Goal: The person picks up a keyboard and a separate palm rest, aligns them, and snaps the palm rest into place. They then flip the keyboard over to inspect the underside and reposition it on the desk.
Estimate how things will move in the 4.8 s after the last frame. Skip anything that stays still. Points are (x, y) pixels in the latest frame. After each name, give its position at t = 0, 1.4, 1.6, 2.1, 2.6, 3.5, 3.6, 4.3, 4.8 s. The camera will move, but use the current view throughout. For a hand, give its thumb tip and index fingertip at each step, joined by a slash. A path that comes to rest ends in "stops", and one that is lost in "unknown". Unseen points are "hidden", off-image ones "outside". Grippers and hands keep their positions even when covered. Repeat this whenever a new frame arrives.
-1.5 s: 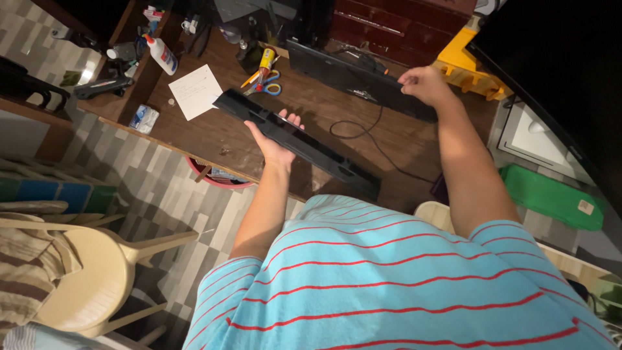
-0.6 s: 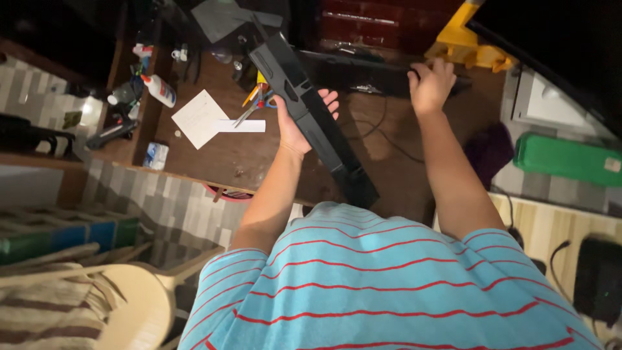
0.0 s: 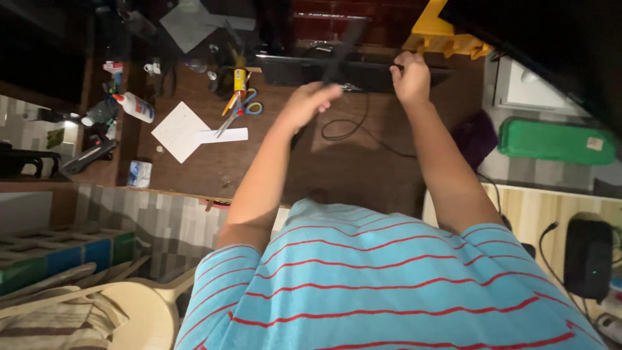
black keyboard: (348, 74) (325, 78) (325, 78) (351, 88) (364, 87) (354, 96) stops
black palm rest: (326, 86) (322, 99) (325, 99) (406, 127) (384, 140) (387, 63) (388, 63) (368, 67) (363, 68)
left hand: (333, 89)/(334, 91) (346, 108)/(340, 75) (348, 110)/(343, 73) (341, 91)/(335, 62) (286, 80)/(282, 61) (290, 77)/(283, 64) (289, 75)/(283, 63) (284, 65)/(267, 49) (281, 66)/(266, 54)
right hand: (393, 68)/(398, 62) (380, 97)/(379, 93) (365, 95)/(363, 91) (461, 121)/(459, 113) (434, 131)/(430, 129) (459, 80)/(443, 79) (458, 78)/(442, 78) (449, 60)/(431, 66) (440, 58)/(432, 64)

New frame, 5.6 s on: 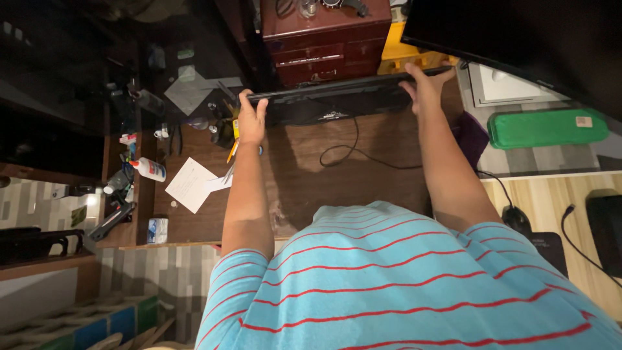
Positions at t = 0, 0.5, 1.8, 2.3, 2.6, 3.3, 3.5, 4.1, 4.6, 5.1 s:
black keyboard: (338, 105) (335, 105) (326, 103) (329, 102) (329, 103) (339, 117) (338, 129) (338, 149) (348, 141) (344, 126)
black palm rest: (345, 85) (340, 84) (329, 86) (331, 85) (331, 87) (339, 120) (341, 143) (342, 186) (347, 182) (312, 189)
left hand: (265, 99)/(251, 92) (260, 99)/(247, 91) (248, 93)/(242, 91) (251, 92)/(244, 91) (248, 93)/(237, 92) (248, 115)/(255, 113) (250, 141)/(253, 138) (266, 175)/(263, 175) (326, 153)/(310, 134) (386, 125)/(370, 128)
right hand: (410, 66)/(445, 57) (406, 64)/(447, 63) (396, 68)/(429, 62) (397, 67)/(429, 62) (394, 67)/(430, 67) (427, 96)/(426, 99) (434, 123)/(426, 127) (412, 164)/(418, 164) (413, 166)/(415, 166) (418, 180)/(417, 182)

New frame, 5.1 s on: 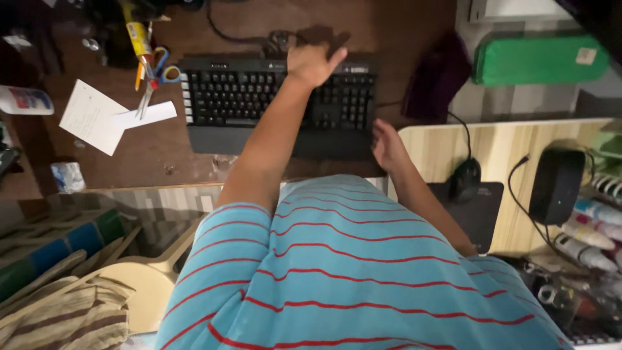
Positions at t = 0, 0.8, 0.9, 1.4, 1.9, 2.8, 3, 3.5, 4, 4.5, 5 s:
black keyboard: (278, 95) (278, 95) (278, 95) (278, 95) (262, 118) (293, 93) (281, 88) (287, 88) (280, 87) (282, 75) (282, 75)
black palm rest: (287, 143) (287, 143) (287, 143) (287, 143) (283, 154) (301, 134) (288, 133) (294, 135) (288, 135) stops
black screwdriver with orange end: outside outside outside outside outside outside outside outside outside outside (323, 46)
thin black cable: (387, 104) (279, 49) (280, 47) (355, 8) outside stops
left hand: (343, 52)/(326, 51) (316, 81)/(306, 81) (316, 85)/(298, 90) (321, 60)/(304, 67) (187, 114)/(163, 112) (205, 96)/(193, 90) (198, 101)/(181, 95) (217, 112)/(187, 105) (209, 108)/(180, 101) (190, 123)/(159, 108) (153, 117)/(128, 101)
right hand: (380, 121)/(378, 124) (312, 40)/(290, 56) (304, 28)/(288, 30) (360, 43)/(358, 30) (366, 118)/(368, 110) (391, 78)/(383, 75) (369, 80)/(385, 67) (359, 91)/(390, 73) (336, 41)/(345, 21) outside (359, 57)/(360, 54)

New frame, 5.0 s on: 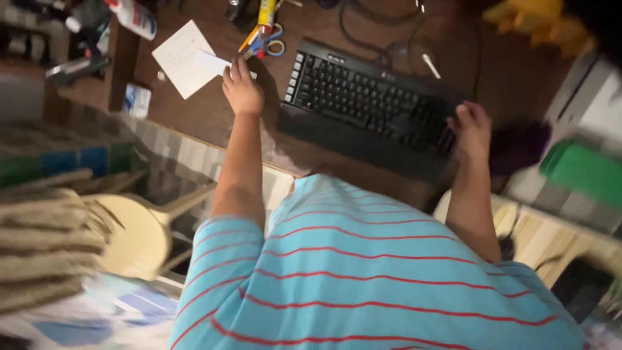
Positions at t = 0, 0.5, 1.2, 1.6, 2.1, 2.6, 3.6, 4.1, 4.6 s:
blue-handled scissors: (257, 47) (278, 72) (195, 126) (159, 110) (147, 83) (128, 88) (135, 67) (88, 66) (88, 66)
black screwdriver with orange end: (444, 87) (360, 140) (208, 124) (162, 99) (156, 86) (150, 96) (146, 64) (104, 68) (104, 68)
white glue bottle: (134, 16) (134, 16) (134, 16) (134, 16) (134, 16) (134, 16) (135, 24) (79, 5) (79, 5)
black-framed eyeglasses: hidden hidden hidden hidden hidden outside (150, 48) (128, 33) (128, 33)
left hand: (252, 80)/(240, 58) (264, 86)/(264, 79) (208, 144)/(206, 139) (176, 128)/(175, 123) (158, 102)/(154, 94) (82, 84)/(62, 65) (165, 90)/(161, 70) (249, 115)/(247, 94) (357, 146)/(364, 128)
right hand: (462, 109)/(462, 107) (377, 152)/(376, 146) (218, 97)/(219, 102) (141, 59)/(143, 53) (122, 28)/(121, 31) (120, 13)/(115, 3) (170, 55)/(158, 19) (293, 116)/(296, 115) (451, 162)/(478, 149)

